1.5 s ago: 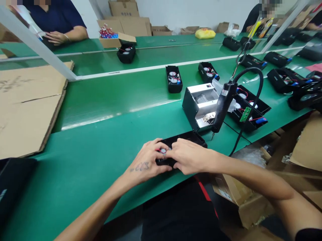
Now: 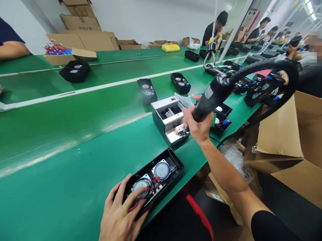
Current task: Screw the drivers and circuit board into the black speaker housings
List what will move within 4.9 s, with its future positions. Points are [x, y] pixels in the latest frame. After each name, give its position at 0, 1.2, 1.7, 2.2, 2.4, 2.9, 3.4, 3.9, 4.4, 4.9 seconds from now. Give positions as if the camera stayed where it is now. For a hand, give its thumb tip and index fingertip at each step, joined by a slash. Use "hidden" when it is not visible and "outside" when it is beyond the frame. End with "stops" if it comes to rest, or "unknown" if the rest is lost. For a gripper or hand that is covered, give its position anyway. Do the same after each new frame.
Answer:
black speaker housing with two drivers: [151, 182] [149, 182] [150, 183] [139, 191] [139, 192] [137, 193] [134, 195] [134, 195] [137, 197] [136, 197]
black electric screwdriver: [210, 99] hidden hidden [218, 131] [210, 105] [199, 121] [201, 161] [190, 166] [192, 166] [195, 167]
left hand: [148, 200]/[148, 200] [149, 200]/[151, 196] [144, 203]/[153, 190] [136, 211]/[137, 210] [128, 225]/[132, 219] [155, 203]/[152, 192] [152, 198]/[154, 191] [151, 200]/[155, 195] [153, 199]/[154, 199] [154, 199]/[154, 194]

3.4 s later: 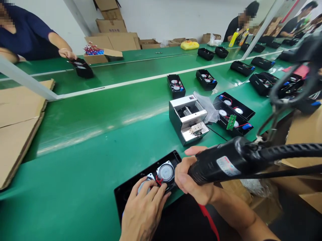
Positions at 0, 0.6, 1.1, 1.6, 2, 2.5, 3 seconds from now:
black electric screwdriver: [221, 163] [208, 166] [211, 167] [214, 168] [219, 170] [220, 188] [217, 188]
left hand: [165, 190]/[167, 183] [165, 191]/[168, 187] [166, 190]/[167, 190] [167, 190]/[167, 186] stops
right hand: [176, 177]/[180, 160] [168, 181]/[175, 161] unknown

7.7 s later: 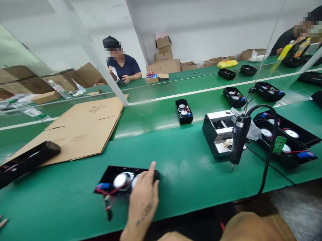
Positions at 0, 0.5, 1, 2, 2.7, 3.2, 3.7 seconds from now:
black speaker housing with two drivers: [127, 182] [172, 181] [190, 178] [188, 178] [189, 179] [192, 169] [190, 171]
left hand: [154, 178]/[152, 162] [140, 184]/[143, 174] [171, 189]/[169, 191] [179, 196]/[181, 188] [190, 198]/[189, 189] [184, 193]/[183, 185] [185, 185]/[178, 184]

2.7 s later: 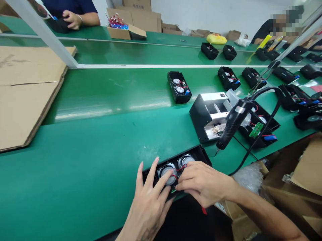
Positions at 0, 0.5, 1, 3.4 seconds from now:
black electric screwdriver: [233, 124] [233, 124] [233, 124] [250, 122]
black speaker housing with two drivers: [176, 172] [180, 161] [177, 163] [177, 169]
left hand: [177, 193]/[176, 184] [170, 187]/[168, 178] [172, 181]/[163, 179] [176, 189]/[172, 185]
right hand: [184, 191]/[177, 193] [179, 179]/[168, 177] [175, 176]/[164, 168] [230, 131]/[235, 125]

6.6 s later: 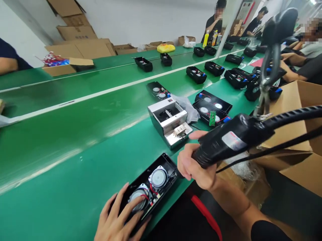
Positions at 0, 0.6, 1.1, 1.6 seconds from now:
black electric screwdriver: [224, 143] [196, 163] hidden hidden
right hand: [179, 159]/[189, 137] [157, 186]/[164, 162] unknown

